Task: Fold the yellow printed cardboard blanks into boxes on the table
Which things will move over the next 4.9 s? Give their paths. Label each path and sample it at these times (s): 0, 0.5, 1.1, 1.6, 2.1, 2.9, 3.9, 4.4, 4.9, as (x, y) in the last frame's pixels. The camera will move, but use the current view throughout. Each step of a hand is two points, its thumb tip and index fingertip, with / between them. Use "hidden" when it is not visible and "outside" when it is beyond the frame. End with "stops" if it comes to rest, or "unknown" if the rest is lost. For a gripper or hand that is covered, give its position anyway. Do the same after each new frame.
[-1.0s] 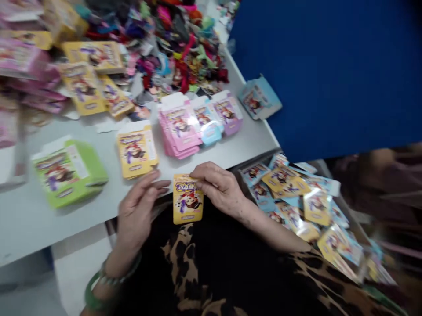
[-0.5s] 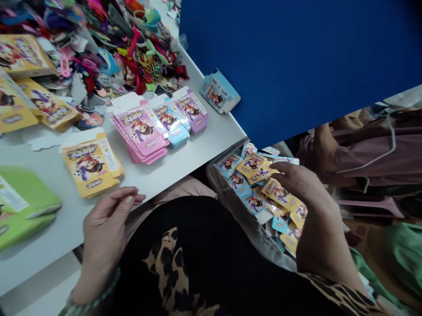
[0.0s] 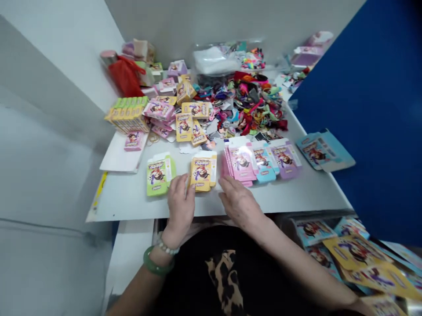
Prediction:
yellow printed cardboard box: (203, 171) (204, 170) (197, 188) (196, 214) (202, 222) (206, 213) (209, 220) (210, 226) (213, 227)
left hand: (192, 184)/(191, 175) (197, 177)/(194, 168) (198, 196)/(200, 182) (190, 203)/(213, 199) (203, 211)/(217, 207) (202, 206)/(191, 194) (204, 212)/(204, 201) (212, 215)/(213, 209) (213, 215)/(210, 202)
right hand: (223, 193)/(214, 185) (208, 190)/(207, 176) (212, 193)/(211, 196) (215, 210)/(209, 207) (207, 214)/(211, 216) (211, 206)/(211, 190) (214, 207)/(213, 194) (213, 207)/(209, 210) (226, 212)/(209, 215)

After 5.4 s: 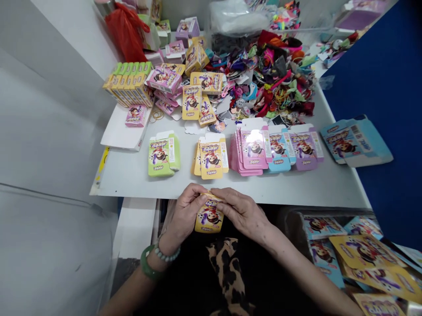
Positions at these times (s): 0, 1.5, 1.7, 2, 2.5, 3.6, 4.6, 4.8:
yellow printed cardboard box: (213, 156) (213, 156) (213, 156) (213, 156) (211, 155) (202, 174) (209, 211) (208, 210)
left hand: (208, 197)/(207, 196) (228, 190)/(223, 185) (224, 193)/(220, 188) (198, 176)/(199, 171) (203, 163)/(201, 157) (198, 168)/(201, 164) (211, 201)/(211, 191) (204, 194)/(202, 197)

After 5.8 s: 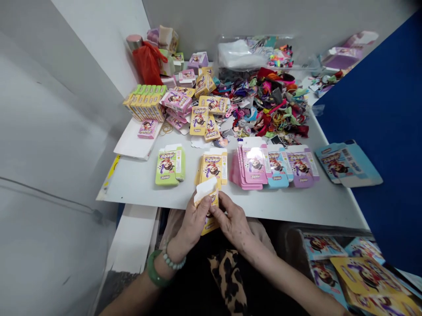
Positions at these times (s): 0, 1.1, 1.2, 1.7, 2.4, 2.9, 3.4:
yellow printed cardboard box: (208, 207) (215, 214) (215, 217) (218, 219) (220, 220) (221, 221) (224, 221)
left hand: (209, 193)/(211, 186) (210, 207)/(205, 194) (212, 210)/(208, 201) (216, 210)/(208, 199) (220, 212)/(223, 207) (221, 214)/(223, 208) (224, 217)/(225, 203)
right hand: (212, 207)/(210, 195) (221, 202)/(219, 196) (221, 204)/(219, 204) (221, 207)/(224, 204) (223, 203)/(219, 207) (226, 207)/(217, 211) (231, 207)/(219, 205)

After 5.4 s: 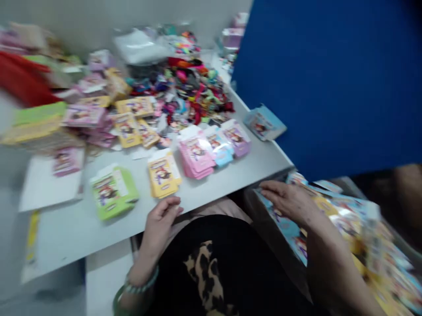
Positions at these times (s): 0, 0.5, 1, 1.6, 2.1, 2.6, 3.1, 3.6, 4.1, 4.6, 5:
yellow printed cardboard box: (164, 173) (162, 177) (154, 179) (148, 216) (151, 229) (158, 217) (162, 216) (164, 241) (164, 239) (168, 239) (169, 239)
left hand: (179, 205)/(177, 202) (156, 194)/(155, 186) (152, 198)/(149, 191) (133, 212)/(167, 196) (151, 233)/(173, 213) (148, 212)/(158, 203) (154, 214)/(145, 202) (160, 228)/(155, 232) (164, 221)/(164, 212) (169, 223)/(166, 208) (170, 221)/(170, 208)
right hand: (263, 192)/(258, 193) (173, 188)/(169, 175) (163, 196)/(161, 179) (163, 207)/(146, 196) (161, 220)/(164, 222) (163, 208)/(159, 202) (167, 205)/(165, 192) (163, 221)/(172, 213) (168, 217)/(176, 219) (173, 214)/(169, 220) (175, 220)/(168, 227)

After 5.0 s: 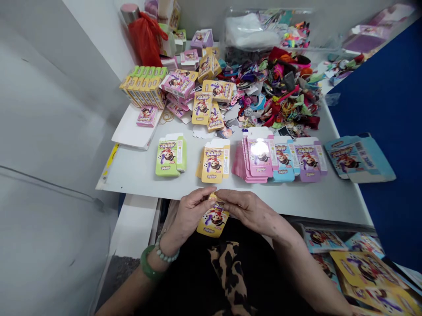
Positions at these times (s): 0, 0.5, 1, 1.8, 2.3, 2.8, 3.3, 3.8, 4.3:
yellow printed cardboard box: (214, 217) (207, 214) (217, 158) (211, 61) stops
yellow printed cardboard box: (215, 162) (215, 162) (212, 161) (209, 160) (202, 186) (197, 205) (197, 198) (203, 191) (206, 221)
left hand: (215, 201)/(215, 189) (206, 191)/(201, 192) (197, 185)/(197, 182) (201, 171)/(199, 162) (198, 173)/(211, 171) (194, 184)/(213, 185) (199, 182)/(197, 177) (196, 182)/(186, 168) (204, 204)/(194, 202)
right hand: (221, 203)/(211, 205) (213, 198)/(204, 190) (232, 145)/(229, 135) (211, 174)/(211, 160) (215, 181)/(209, 173) (208, 194)/(194, 184) (201, 192)/(198, 191) (206, 186)/(208, 165) (208, 201)/(217, 202)

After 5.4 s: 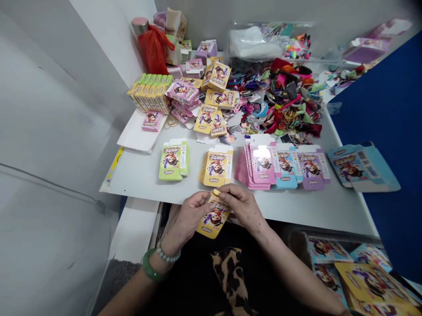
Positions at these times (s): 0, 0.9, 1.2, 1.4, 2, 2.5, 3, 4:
yellow printed cardboard box: (214, 216) (211, 219) (211, 216) (211, 220) (219, 202) (215, 76) stops
yellow printed cardboard box: (218, 167) (218, 167) (218, 167) (218, 167) (218, 167) (218, 167) (216, 166) (204, 197)
left hand: (218, 206)/(216, 200) (214, 205)/(212, 190) (215, 202)/(213, 189) (215, 203)/(213, 195) (195, 186)/(197, 187) (201, 196)/(200, 194) (205, 178)/(204, 168) (203, 189)/(217, 185)
right hand: (219, 194)/(217, 198) (224, 205)/(207, 206) (222, 203)/(206, 199) (219, 203)/(207, 206) (217, 185)/(216, 176) (209, 156)/(204, 157) (219, 178)/(223, 162) (213, 191)/(207, 176)

